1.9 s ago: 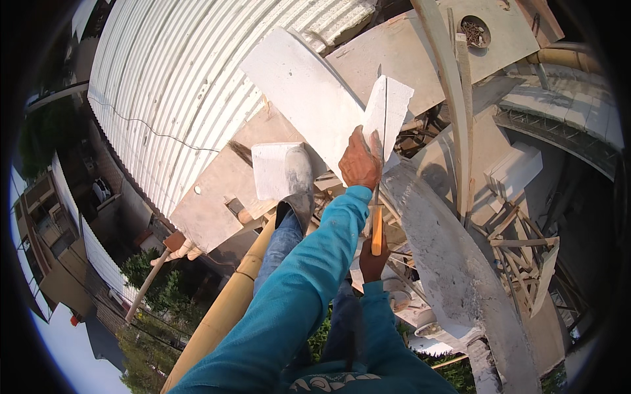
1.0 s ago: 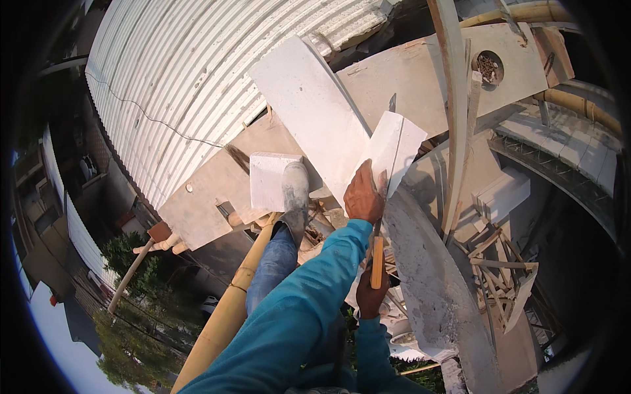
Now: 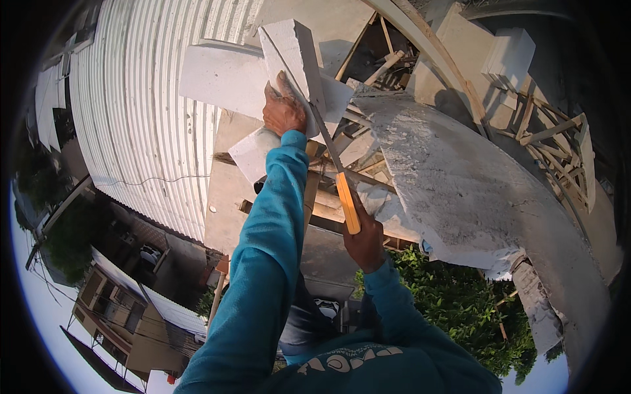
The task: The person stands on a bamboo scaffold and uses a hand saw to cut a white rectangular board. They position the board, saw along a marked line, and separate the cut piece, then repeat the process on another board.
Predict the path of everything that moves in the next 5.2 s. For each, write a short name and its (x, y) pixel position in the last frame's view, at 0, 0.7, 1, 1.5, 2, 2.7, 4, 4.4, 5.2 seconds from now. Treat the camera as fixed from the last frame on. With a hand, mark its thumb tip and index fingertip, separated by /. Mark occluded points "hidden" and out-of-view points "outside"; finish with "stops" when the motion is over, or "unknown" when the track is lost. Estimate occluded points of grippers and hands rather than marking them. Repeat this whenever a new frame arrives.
hand saw with orange handle: (329, 144) (330, 144) (323, 122) (330, 130) (330, 124) (292, 105) (305, 131) (309, 143) (292, 114)
small white block with saw cut: (293, 67) (297, 71) (297, 71) (305, 79) (297, 58) (258, 63) (247, 59) (249, 60) (253, 59)
left hand: (282, 74)/(273, 87) (289, 74)/(278, 86) (284, 72)/(274, 84) (296, 74)/(284, 88) (324, 82)/(270, 69) (274, 63)/(222, 57) (263, 71)/(212, 63) (261, 71)/(212, 62) (264, 68)/(217, 54)
right hand: (348, 222)/(355, 190) (348, 215)/(353, 183) (330, 180)/(340, 150) (338, 188)/(346, 167) (344, 175)/(347, 154) (314, 166)/(317, 137) (332, 192)/(334, 166) (338, 203)/(338, 180) (313, 170)/(313, 143)

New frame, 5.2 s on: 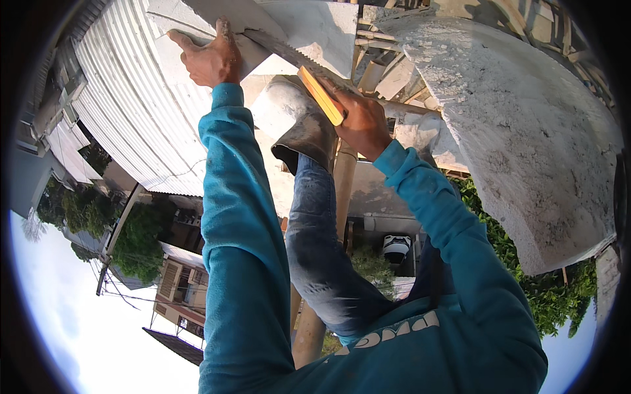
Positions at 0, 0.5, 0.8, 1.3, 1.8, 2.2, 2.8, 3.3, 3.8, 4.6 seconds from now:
hand saw with orange handle: (286, 55) (303, 69) (275, 43) (283, 43) (282, 42) (277, 37) (290, 51) (303, 64) (269, 40) (285, 41)
small white block with saw cut: (212, 18) (210, 23) (216, 18) (216, 21) (214, 20) (208, 20) (212, 23) (205, 22) (211, 14) (223, 8)
left hand: (228, 20)/(171, 34) (228, 20)/(172, 40) (231, 17)/(173, 34) (250, 14)/(182, 25) (244, 7)/(173, 32) (218, 19)/(165, 38) (227, 14)/(168, 29) (225, 17)/(165, 39) (212, 17)/(167, 33) (233, 13)/(183, 22)
right hand: (336, 114)/(326, 82) (355, 137)/(350, 105) (315, 91)/(305, 60) (331, 101)/(319, 64) (335, 98)/(322, 62) (323, 88)/(316, 59) (343, 111)/(333, 78) (358, 126)/(352, 98) (303, 84)/(297, 53) (317, 92)/(315, 54)

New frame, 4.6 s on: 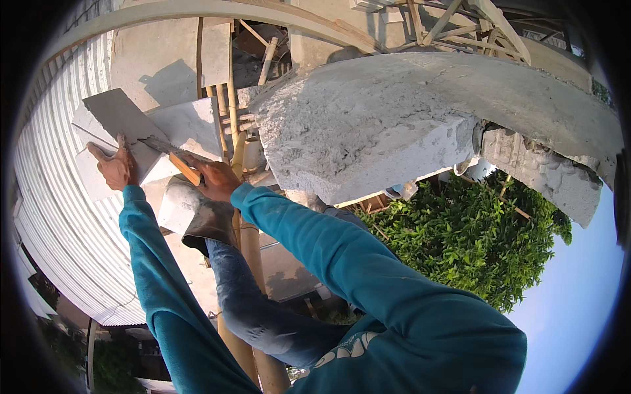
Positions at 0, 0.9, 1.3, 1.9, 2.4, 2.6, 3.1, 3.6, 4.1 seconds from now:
hand saw with orange handle: (163, 148) (189, 177) (181, 171) (181, 162) (151, 136) (163, 142) (166, 156) (177, 160) (192, 166)
small white block with saw cut: (116, 128) (105, 138) (109, 134) (108, 137) (93, 143) (94, 139) (97, 145) (102, 145) (111, 147)
left hand: (123, 132)/(91, 144) (126, 137)/(88, 152) (123, 136)/(86, 153) (127, 130)/(89, 150) (132, 123)/(96, 148) (136, 124)/(98, 147) (134, 130)/(95, 151) (127, 134)/(90, 156) (127, 135)/(90, 159)
right hand: (198, 183)/(186, 152) (260, 232)/(241, 201) (246, 225)/(229, 196) (240, 209)/(225, 183) (184, 157)/(170, 137) (195, 165)/(186, 148) (206, 185)/(191, 162) (234, 200)/(215, 174) (251, 203)/(235, 182)

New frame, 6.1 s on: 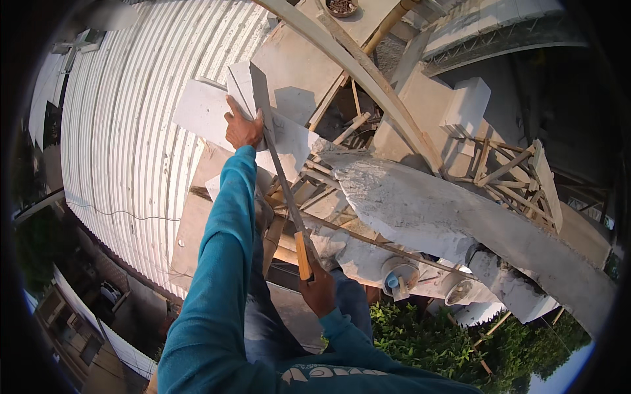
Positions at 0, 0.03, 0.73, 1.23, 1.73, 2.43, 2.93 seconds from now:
hand saw with orange handle: (286, 189) (287, 194) (329, 228) (374, 237) (397, 266) (433, 255) (529, 275)
small white block with saw cut: (247, 94) (247, 96) (250, 107) stops
left hand: (261, 115)/(226, 99) (261, 115)/(226, 99) (262, 158)/(232, 154) (245, 240)/(220, 219) (275, 357)/(311, 277) outside/(446, 320) (226, 317)/(206, 311)
right hand: (302, 277)/(308, 253) (304, 283)/(310, 259) (355, 315)/(354, 308) (401, 338)/(400, 335) (440, 349)/(436, 343) (442, 340)/(425, 341) (497, 347)/(485, 349)

